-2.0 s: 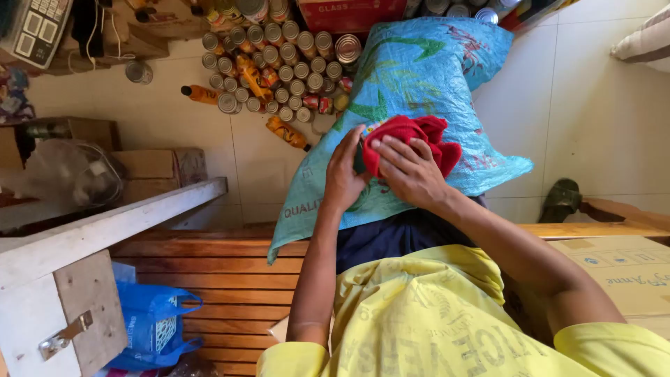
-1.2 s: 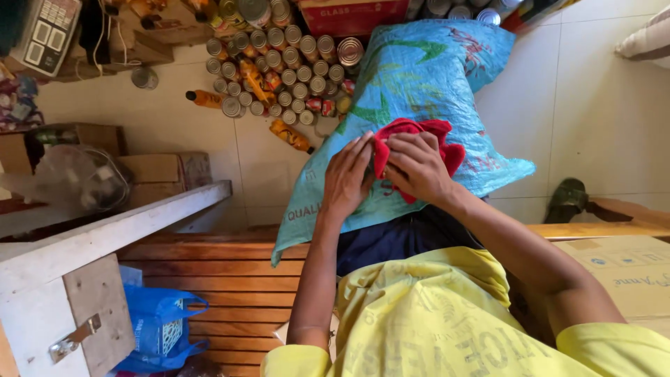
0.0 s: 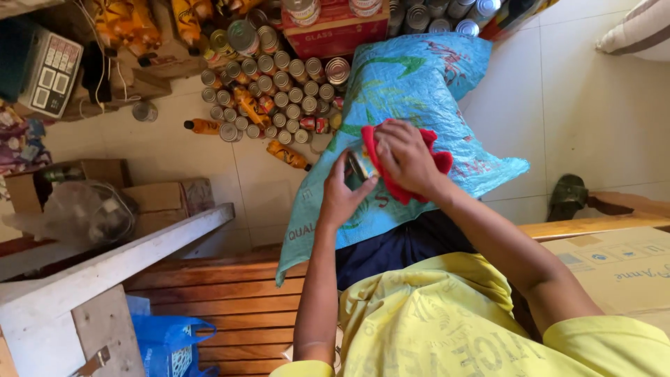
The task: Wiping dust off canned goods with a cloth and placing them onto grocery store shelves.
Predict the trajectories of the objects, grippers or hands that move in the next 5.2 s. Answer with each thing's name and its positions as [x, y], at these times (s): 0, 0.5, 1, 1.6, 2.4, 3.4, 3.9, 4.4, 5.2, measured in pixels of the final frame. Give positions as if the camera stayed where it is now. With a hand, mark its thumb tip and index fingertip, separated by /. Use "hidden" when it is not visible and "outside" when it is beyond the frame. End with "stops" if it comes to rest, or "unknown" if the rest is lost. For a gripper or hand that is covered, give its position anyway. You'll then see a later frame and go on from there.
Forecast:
food can with green and yellow label: [364, 167] [365, 164] [367, 170] [358, 175] [369, 163] [367, 165] [380, 157] [375, 157] [381, 159]
red cloth: [408, 162] [409, 163] [410, 155] [407, 157] [410, 168] [425, 143] [427, 146] [430, 142] [425, 165]
left hand: [377, 183]/[349, 150] [381, 191]/[347, 150] [375, 184]/[360, 147] [382, 191]/[356, 156] [389, 176]/[361, 133] [390, 173]/[368, 141] [389, 176]/[371, 138] stops
right hand: [378, 146]/[371, 135] [375, 141]/[372, 138] [370, 157]/[369, 143] [367, 176]/[361, 167] [391, 158]/[386, 161] [363, 152]/[366, 146] [388, 174]/[387, 168] [369, 172]/[373, 167] [382, 134]/[390, 131]

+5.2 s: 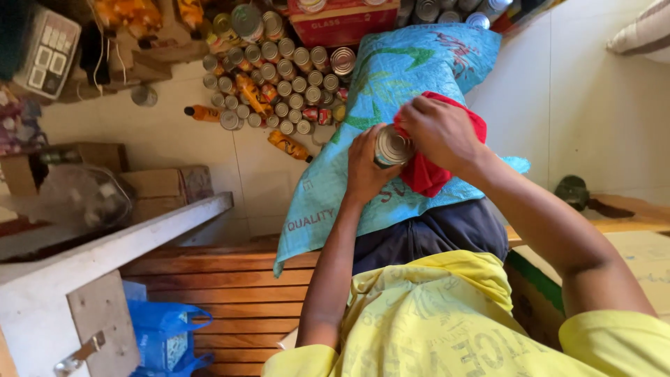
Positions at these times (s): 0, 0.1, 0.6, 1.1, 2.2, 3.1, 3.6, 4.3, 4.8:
food can with green and yellow label: [393, 147] [393, 146] [385, 143] [389, 141] [378, 151] [383, 166] [381, 167] [392, 125] [380, 116]
red cloth: [440, 152] [435, 150] [447, 127] [432, 143] [437, 126] [443, 176] [452, 147] [446, 139] [403, 135]
blue woven sack: [396, 115] [396, 115] [396, 115] [396, 115] [396, 115] [396, 115] [413, 129] [435, 134] [435, 134]
left hand: [403, 162]/[385, 125] [406, 162]/[386, 125] [403, 162]/[384, 122] [401, 162]/[382, 119] [403, 169]/[377, 130] [398, 187]/[381, 144] [397, 187]/[382, 147] [412, 140]/[389, 104] [402, 131]/[387, 102]
right hand: [396, 119]/[404, 116] [407, 130]/[413, 126] [390, 145]/[398, 143] [435, 113]/[431, 116] [380, 155]/[382, 157] [417, 193]/[418, 157] [443, 140]/[455, 98] [442, 134]/[446, 111] [398, 146]/[396, 117]

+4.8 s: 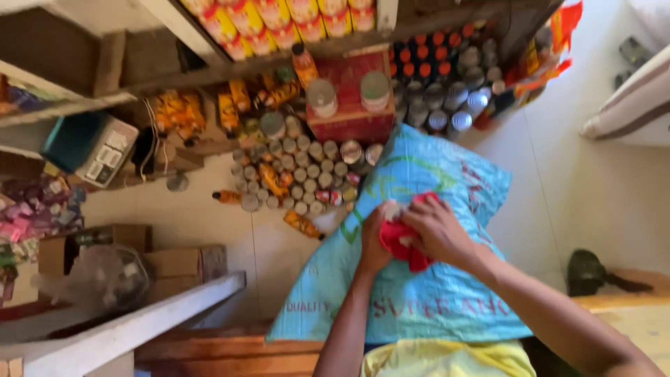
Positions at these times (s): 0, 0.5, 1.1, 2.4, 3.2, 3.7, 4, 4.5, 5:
food can with green and yellow label: [389, 218] [391, 226] [388, 228] [386, 225] [391, 243] [384, 242] [394, 237] [380, 246] [371, 241]
red cloth: [410, 235] [420, 236] [420, 246] [414, 235] [417, 235] [415, 236] [423, 221] [411, 244] [413, 232]
left hand: [409, 231]/[395, 207] [408, 240]/[393, 207] [411, 243]/[396, 211] [404, 232]/[387, 209] [403, 250]/[392, 222] [398, 244]/[390, 225] [399, 252]/[388, 218] [395, 255]/[383, 222] [393, 255]/[375, 220]
right hand: [407, 244]/[403, 219] [413, 225]/[416, 202] [411, 236]/[405, 210] [406, 237]/[397, 209] [401, 214]/[409, 217] [395, 237]/[394, 216] [413, 196]/[419, 191] [392, 224]/[395, 212] [390, 254]/[383, 226]

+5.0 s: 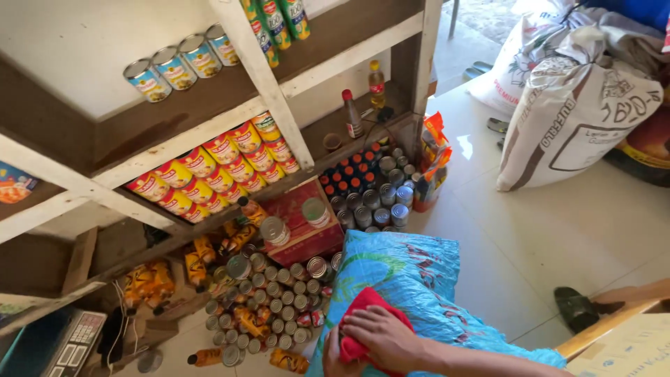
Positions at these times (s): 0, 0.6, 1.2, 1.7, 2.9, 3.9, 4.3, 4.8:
food can with green and yellow label: [348, 345] [340, 343] [353, 348] [344, 336] [353, 334] [358, 339] [362, 327] [362, 330]
red cloth: [372, 323] [376, 317] [380, 333] [377, 323] [373, 315] [370, 314] [388, 313] [384, 310]
right hand: [359, 352]/[343, 326] [362, 352]/[345, 324] [361, 329]/[363, 320] [362, 347]/[344, 321] [357, 323]/[361, 300] [350, 336]/[358, 317] [377, 299]/[375, 287] [367, 301]/[365, 285]

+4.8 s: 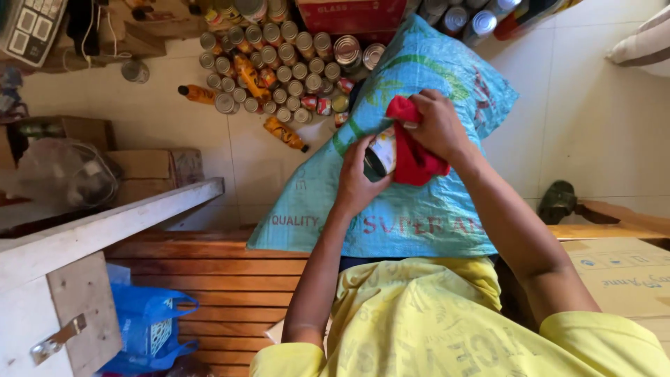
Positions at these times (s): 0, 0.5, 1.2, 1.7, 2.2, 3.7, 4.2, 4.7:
food can with green and yellow label: [382, 155] [382, 156] [388, 152] [386, 146] [388, 153] [377, 142] [379, 135] [375, 141]
red cloth: [416, 147] [415, 145] [432, 134] [419, 127] [410, 140] [403, 145] [407, 145] [409, 140]
left hand: [392, 176]/[375, 136] [393, 176]/[375, 136] [394, 182]/[369, 133] [410, 189]/[413, 199] [391, 148]/[375, 113] [388, 164]/[368, 126] stops
right hand: [402, 128]/[410, 109] [400, 123]/[408, 107] [419, 100]/[432, 87] [394, 132]/[395, 109] [387, 136]/[413, 100] [370, 130]/[382, 129] [364, 147]/[380, 146] [362, 137]/[376, 139]

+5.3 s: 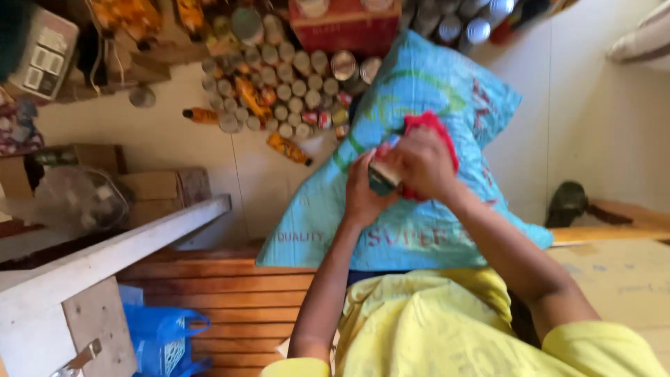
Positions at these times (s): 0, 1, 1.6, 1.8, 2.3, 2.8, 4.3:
left hand: [400, 189]/[375, 151] [394, 180]/[366, 141] [402, 180]/[378, 144] [402, 179]/[371, 143] [399, 178]/[382, 143] [401, 186]/[375, 147] [403, 185]/[367, 142]
right hand: [389, 153]/[396, 162] [387, 132]/[403, 138] [387, 125]/[400, 125] [376, 142]/[390, 140] [404, 110]/[415, 107] [391, 130]/[402, 127] [380, 155]/[389, 150]

